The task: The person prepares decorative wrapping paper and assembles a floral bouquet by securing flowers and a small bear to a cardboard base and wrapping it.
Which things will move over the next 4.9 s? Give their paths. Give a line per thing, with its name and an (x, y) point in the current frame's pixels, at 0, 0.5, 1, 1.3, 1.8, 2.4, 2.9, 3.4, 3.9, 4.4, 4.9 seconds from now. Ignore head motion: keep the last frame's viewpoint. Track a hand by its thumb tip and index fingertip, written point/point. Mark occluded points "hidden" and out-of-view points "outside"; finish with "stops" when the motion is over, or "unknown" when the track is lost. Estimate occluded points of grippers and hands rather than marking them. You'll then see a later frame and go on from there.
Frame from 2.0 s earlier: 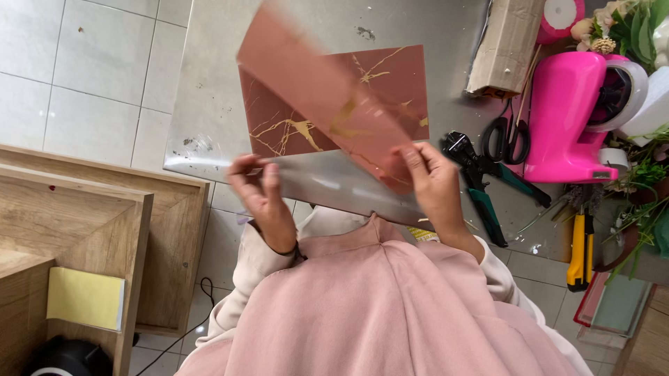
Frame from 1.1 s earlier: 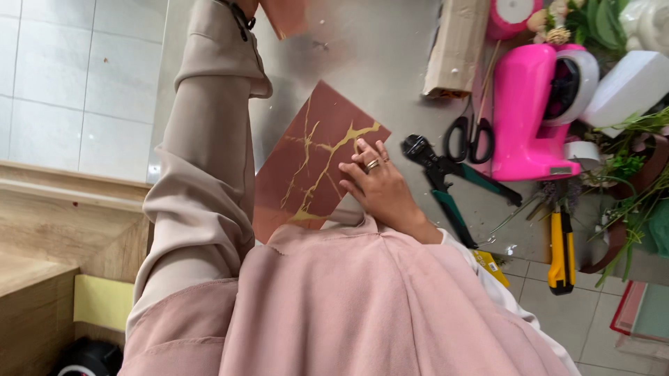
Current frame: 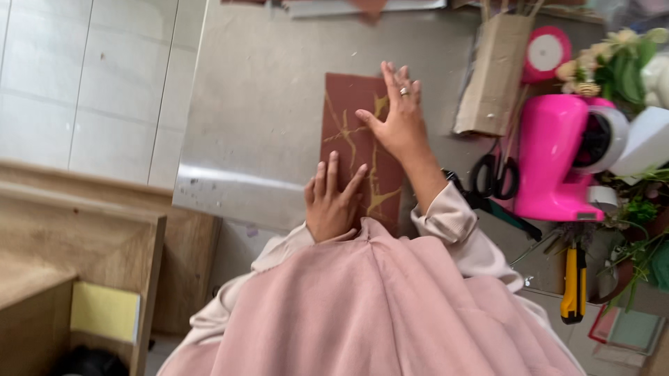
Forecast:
rose-brown wrapping sheet with branching gold veins: (361, 151) (349, 172) (361, 139) (355, 135) (349, 135) (354, 142) (351, 141) (353, 135) stops
left hand: (360, 189)/(364, 166) (357, 175)/(297, 134) (348, 149)/(330, 135) (309, 131)/(298, 135) (327, 138)/(322, 108) (316, 132)/(309, 103) (314, 131)/(306, 103) (315, 131)/(303, 103) (355, 155)/(344, 125) (360, 170)/(347, 138) (361, 174)/(345, 138)
right hand: (356, 113)/(384, 65) (368, 131)/(357, 101) (363, 166)/(383, 127) (343, 183)/(352, 145) (353, 174)/(359, 138) (384, 183)/(421, 155) (393, 188)/(396, 163) (396, 178)/(394, 165) (394, 178)/(391, 167) stops

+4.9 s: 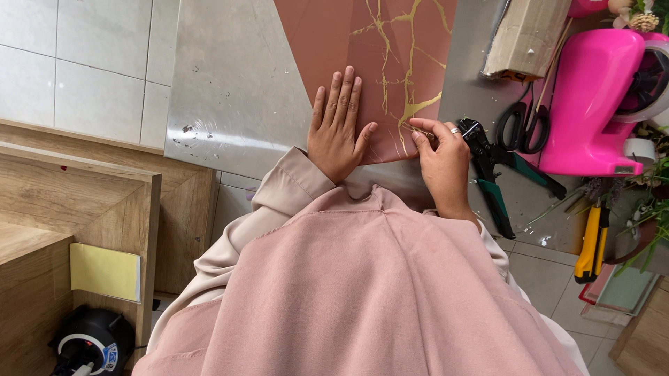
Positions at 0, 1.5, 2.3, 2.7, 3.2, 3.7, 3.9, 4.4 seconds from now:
rose-brown wrapping sheet with branching gold veins: (371, 68) (367, 57) (354, 45) (282, 29) (289, 41) (363, 82) (360, 84) (362, 78)
teddy bear and flower bouquet on a cardboard base: (527, 37) (527, 37) (526, 8) (384, 103) (387, 115) (501, 65) (504, 62) (512, 53)
left hand: (377, 122)/(360, 80) (368, 120)/(351, 80) (372, 108)/(345, 74) (363, 109)/(337, 79) (373, 124)/(356, 100) (370, 123)/(349, 90) (365, 136)/(348, 101) (370, 149)/(355, 108)
right hand: (415, 133)/(411, 121) (366, 132)/(372, 97) (516, 15)/outside (404, 201)/(412, 173) (405, 206)/(412, 177) (502, 23)/(544, 15) (488, 30)/(520, 26) (355, 125)/(360, 89)

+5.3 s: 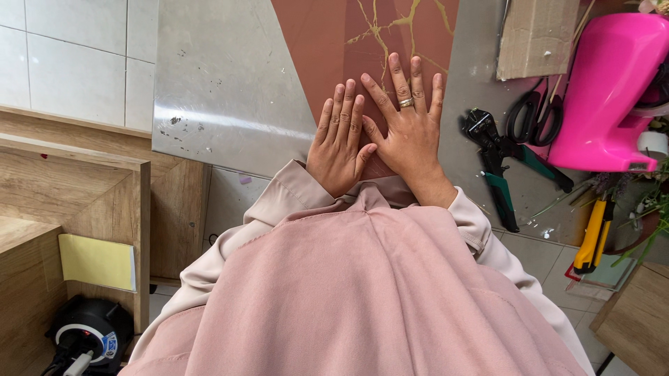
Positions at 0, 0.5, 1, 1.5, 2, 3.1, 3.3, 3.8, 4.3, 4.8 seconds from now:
rose-brown wrapping sheet with branching gold veins: (366, 63) (369, 63) (367, 64) (366, 64) (365, 60) (382, 74) stops
left hand: (378, 145)/(362, 96) (366, 131)/(349, 83) (353, 111)/(340, 70) (351, 111)/(342, 70) (355, 117)/(356, 77) (362, 171)/(360, 78) stops
right hand: (360, 114)/(362, 75) (357, 114)/(362, 75) (358, 119)/(361, 80) (356, 119)/(359, 80) (355, 122)/(359, 80) (395, 208)/(382, 189) (514, 183)/(507, 173) (653, 150)/(645, 146) outside (635, 181)/(633, 180)

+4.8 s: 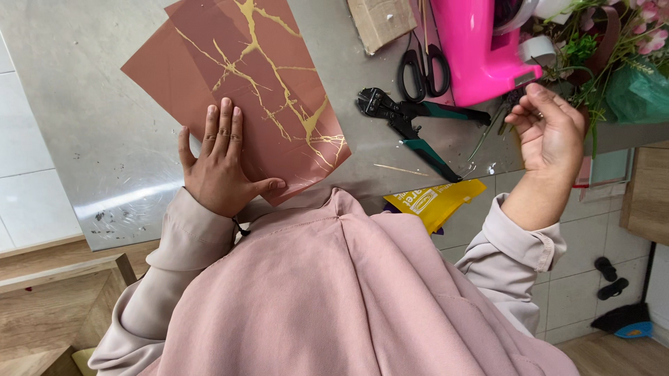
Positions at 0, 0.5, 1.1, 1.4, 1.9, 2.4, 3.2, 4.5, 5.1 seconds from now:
rose-brown wrapping sheet with branching gold veins: (249, 94) (256, 116) (250, 114) (246, 110) (244, 114) (249, 110) (260, 114) (225, 114) (232, 125)
left hand: (285, 186)/(238, 109) (283, 192)/(231, 114) (267, 175)/(224, 116) (261, 167)/(224, 113) (271, 192)/(221, 113) (275, 188)/(226, 112) (274, 191)/(241, 123) (290, 181)/(287, 159) (261, 204)/(247, 180)
right hand: (531, 91)/(531, 90) (503, 113)/(498, 111) (244, 174)/(246, 174) (242, 177)/(237, 161) (309, 123)/(319, 114) (292, 209)/(273, 202) (296, 212)/(278, 197) (299, 179)/(282, 160) (302, 176)/(284, 160)

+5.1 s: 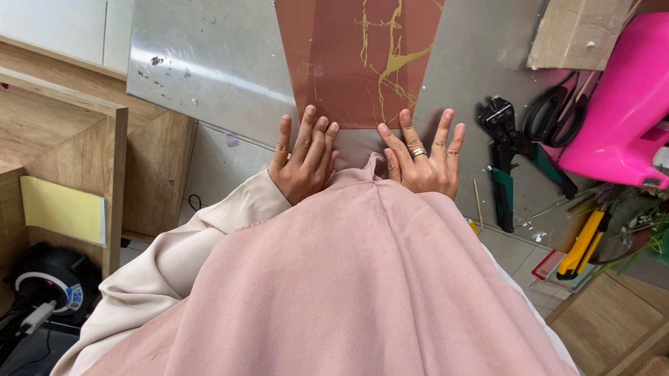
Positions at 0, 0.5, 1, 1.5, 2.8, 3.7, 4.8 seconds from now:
rose-brown wrapping sheet with branching gold veins: (358, 57) (355, 55) (351, 41) (382, 15) hidden hidden hidden
left hand: (337, 154)/(339, 123) (327, 134)/(327, 126) (322, 110)/(317, 121) (404, 151)/(404, 145) (384, 133)/(401, 90) (387, 136)/(399, 93) (382, 139)/(391, 63)
right hand: (385, 150)/(379, 124) (386, 147)/(377, 126) (402, 148)/(406, 127) (423, 109)/(441, 90) (405, 164)/(411, 131) (660, 168)/(654, 173) (537, 165)/(537, 166)

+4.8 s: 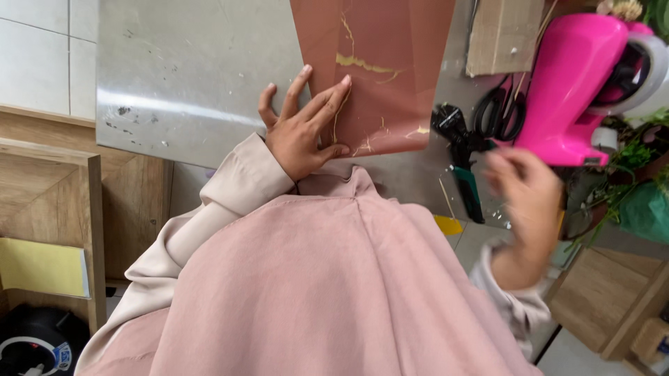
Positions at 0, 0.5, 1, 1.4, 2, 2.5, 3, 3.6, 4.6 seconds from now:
rose-brown wrapping sheet with a thick gold streak: (371, 71) (373, 64) (374, 66) (375, 70) (384, 69) (382, 62) (380, 62) (381, 84) (381, 105)
left hand: (350, 152)/(344, 82) (352, 156)/(336, 76) (361, 148)/(340, 76) (359, 159)/(342, 76) (364, 159)/(326, 63) (379, 164)/(387, 159) (381, 171)/(381, 156) (365, 171)/(363, 156) (353, 191)/(360, 167)
right hand: (492, 157)/(493, 157) (332, 115)/(337, 116) (335, 114)/(342, 117) (348, 121)/(371, 116) (400, 178)/(394, 154) (397, 172)/(392, 152) (396, 170)/(393, 151) (394, 171)/(386, 155) (369, 202)/(380, 164)

